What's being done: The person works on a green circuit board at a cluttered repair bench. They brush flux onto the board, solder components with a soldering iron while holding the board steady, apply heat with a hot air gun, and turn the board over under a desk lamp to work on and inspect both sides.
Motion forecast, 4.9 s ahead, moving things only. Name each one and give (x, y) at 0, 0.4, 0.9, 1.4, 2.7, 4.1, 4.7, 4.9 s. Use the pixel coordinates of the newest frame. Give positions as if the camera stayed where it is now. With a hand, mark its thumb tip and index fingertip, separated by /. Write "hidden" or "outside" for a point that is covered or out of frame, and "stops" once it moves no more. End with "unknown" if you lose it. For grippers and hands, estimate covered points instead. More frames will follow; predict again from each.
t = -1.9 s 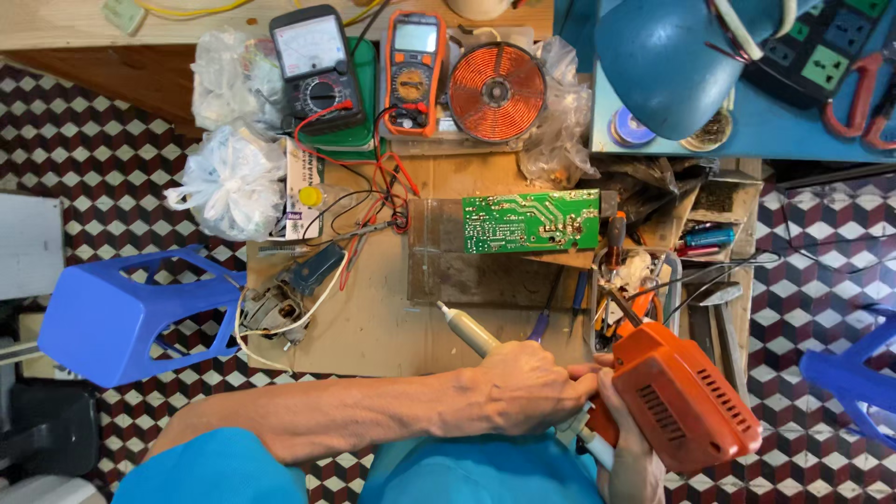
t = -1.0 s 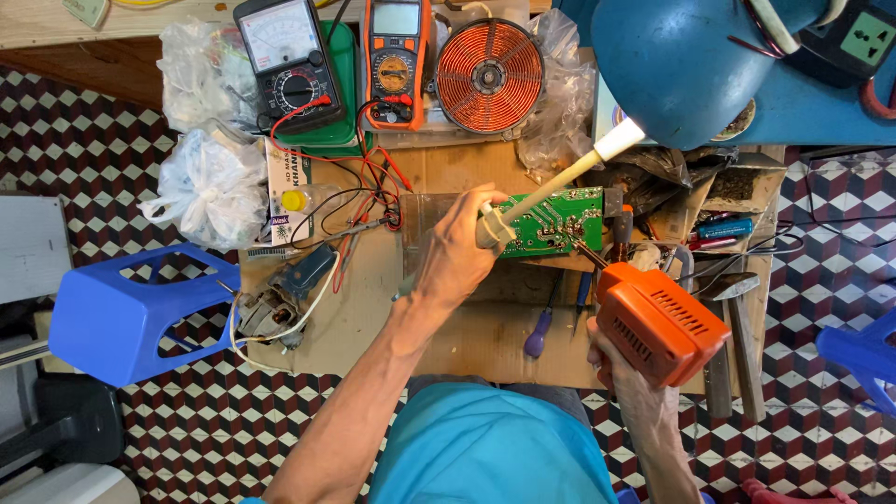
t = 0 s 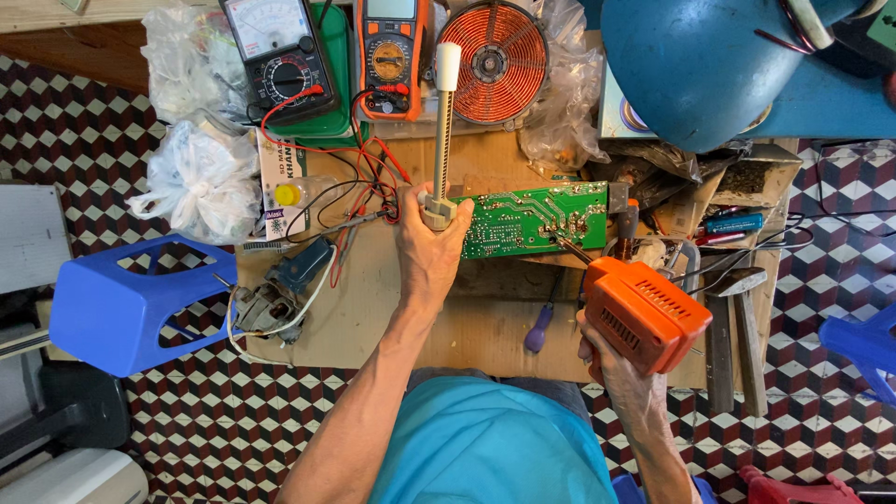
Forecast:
beige desoldering pump with white cap: (438, 207) (441, 210) (445, 210) (445, 208) (458, 211) stops
left hand: (470, 204)/(439, 191) (472, 206)/(443, 191) (471, 208)/(444, 191) (471, 207)/(443, 191) (491, 219)/(454, 201) stops

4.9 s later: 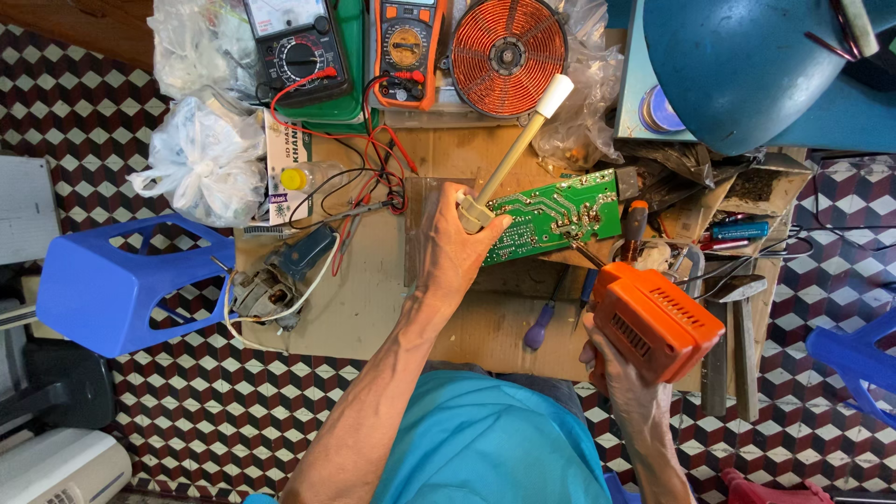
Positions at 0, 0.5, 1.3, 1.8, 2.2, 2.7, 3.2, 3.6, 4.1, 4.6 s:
green circuit board: (546, 220) (546, 222) (545, 221) (543, 210) (547, 212) (537, 211) (547, 201) (546, 204) stops
orange soldering gun: (654, 321) (652, 316) (654, 314) (650, 329) (681, 321) (680, 312) (693, 314) (687, 313) (682, 312) (677, 313)
beige desoldering pump with white cap: (475, 211) (476, 213) (473, 215) (471, 210) (444, 216) (404, 216) stops
left hand: (507, 219)/(472, 198) (508, 222)/(471, 200) (507, 223)/(469, 205) (506, 216)/(469, 200) (479, 215)/(439, 198) (416, 231)/(382, 178) (568, 235)/(565, 154) (567, 237)/(565, 159) (563, 242)/(563, 162) (562, 252)/(566, 168)
right hand: (591, 325)/(592, 322) (588, 320)/(592, 330) (591, 319)/(592, 325) (592, 333)/(593, 339) (613, 320)/(613, 322) (610, 308)/(610, 318) (623, 315)/(622, 321) (619, 320)/(613, 326) (617, 320)/(612, 323) (610, 315)/(608, 303)

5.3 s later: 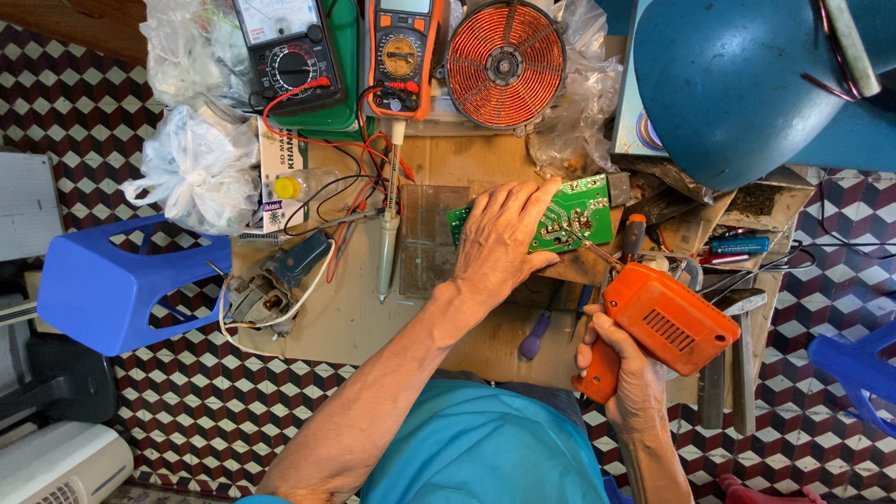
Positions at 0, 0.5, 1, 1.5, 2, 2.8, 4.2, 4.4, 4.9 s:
right hand: (602, 319)/(595, 309) (599, 320)/(596, 305) (596, 332)/(595, 340) (596, 331)/(593, 336) (596, 330)/(593, 333) (594, 325)/(592, 331) (591, 324)/(597, 316) (593, 319)/(590, 328) (599, 327)/(596, 326)

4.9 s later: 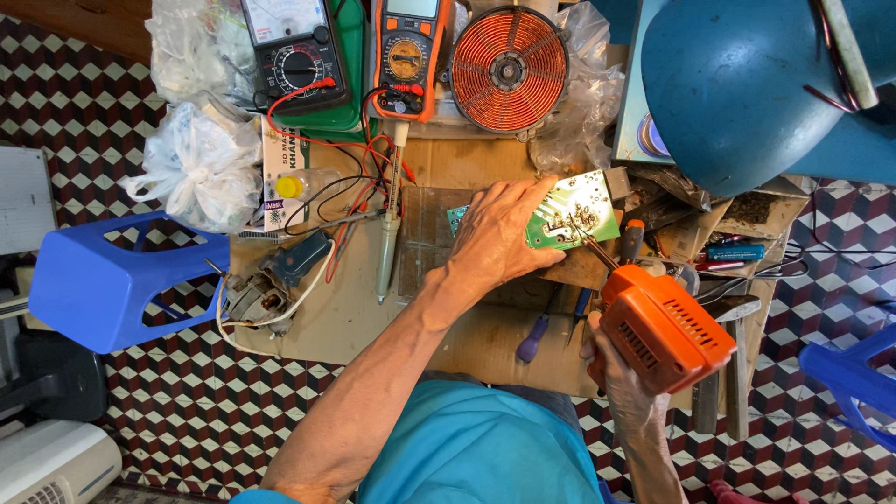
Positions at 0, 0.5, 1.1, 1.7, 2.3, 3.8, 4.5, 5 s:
green circuit board: (533, 216) (534, 215) (534, 219) (533, 218) (533, 217) (526, 324) (544, 353) (550, 352)
orange soldering gun: (665, 329) (660, 326) (661, 330) (663, 329) (660, 328) (670, 341) (684, 335) (684, 335)
left hand: (555, 257)/(551, 175) (557, 256)/(553, 174) (556, 261)/(551, 177) (556, 260)/(552, 177) (556, 260)/(551, 176) (506, 316)/(549, 293) (542, 348)/(566, 309) (554, 360)/(571, 304)
right hand: (597, 330)/(594, 329) (596, 330)/(592, 326) (596, 334)/(593, 330) (595, 330)/(592, 326) (593, 331)/(591, 327) (669, 371)/(711, 344) (557, 358)/(577, 318) (562, 357)/(582, 317)

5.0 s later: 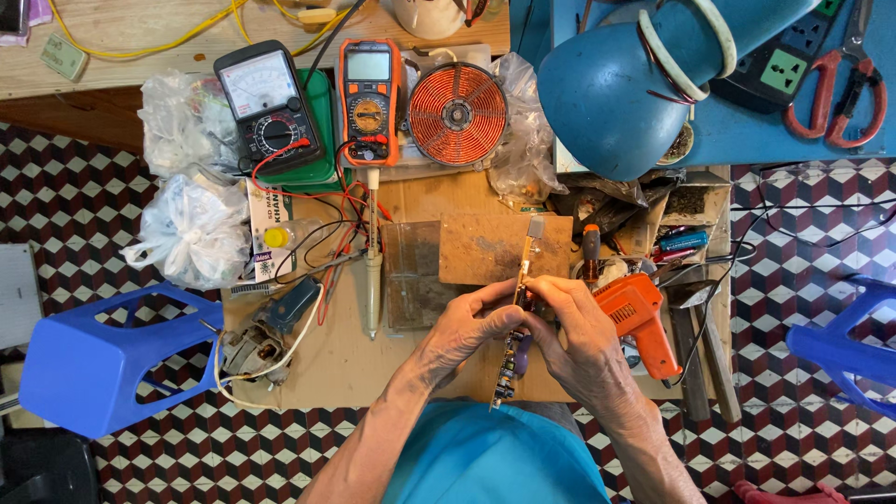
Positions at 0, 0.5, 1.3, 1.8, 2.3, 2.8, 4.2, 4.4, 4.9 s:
green circuit board: (514, 318) (521, 299) (529, 267) (530, 265) (519, 241) (532, 214) (530, 208) (531, 209) (532, 190)
left hand: (513, 317)/(529, 282) (536, 311)/(524, 261) (557, 312)/(520, 224) (552, 307)/(514, 218) (547, 277)/(519, 188) (557, 247)/(523, 164) (553, 237)/(527, 155) (557, 235)/(528, 154) (565, 215)/(540, 151)
right hand: (525, 321)/(533, 282) (546, 314)/(550, 277) (582, 277)/(569, 253) (579, 275)/(569, 256) (570, 252)/(556, 233) (575, 224)/(560, 203) (577, 222)/(564, 200) (579, 222)/(563, 202) (590, 203)/(570, 189)

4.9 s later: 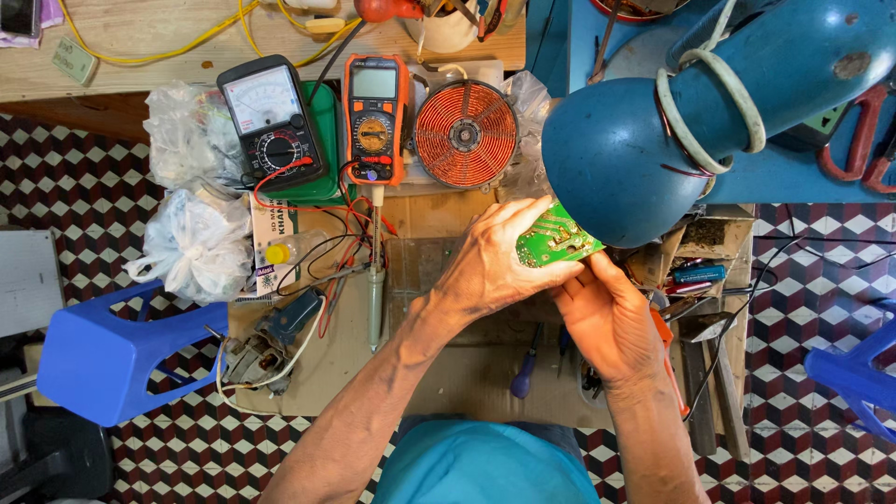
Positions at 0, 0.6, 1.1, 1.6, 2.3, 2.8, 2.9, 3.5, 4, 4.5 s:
green circuit board: (539, 238) (539, 242) (539, 243) (540, 250) (540, 258) (541, 259) (541, 259) (541, 261) (538, 264) (531, 272)
left hand: (573, 272)/(549, 198) (572, 272)/(550, 202) (571, 276)/(544, 205) (570, 283)/(545, 205) (563, 297)/(557, 211) (565, 300)/(563, 216) (565, 300)/(563, 215) (569, 301)/(562, 217) (564, 306)/(555, 222) (555, 313)/(552, 228)
right hand: (601, 255)/(581, 235) (599, 258)/(583, 241) (597, 260)/(583, 240) (594, 267)/(579, 240) (593, 280)/(579, 253) (596, 283)/(583, 257) (599, 283)/(585, 256) (598, 287)/(585, 264) (592, 290)/(579, 265) (583, 296)/(574, 272)

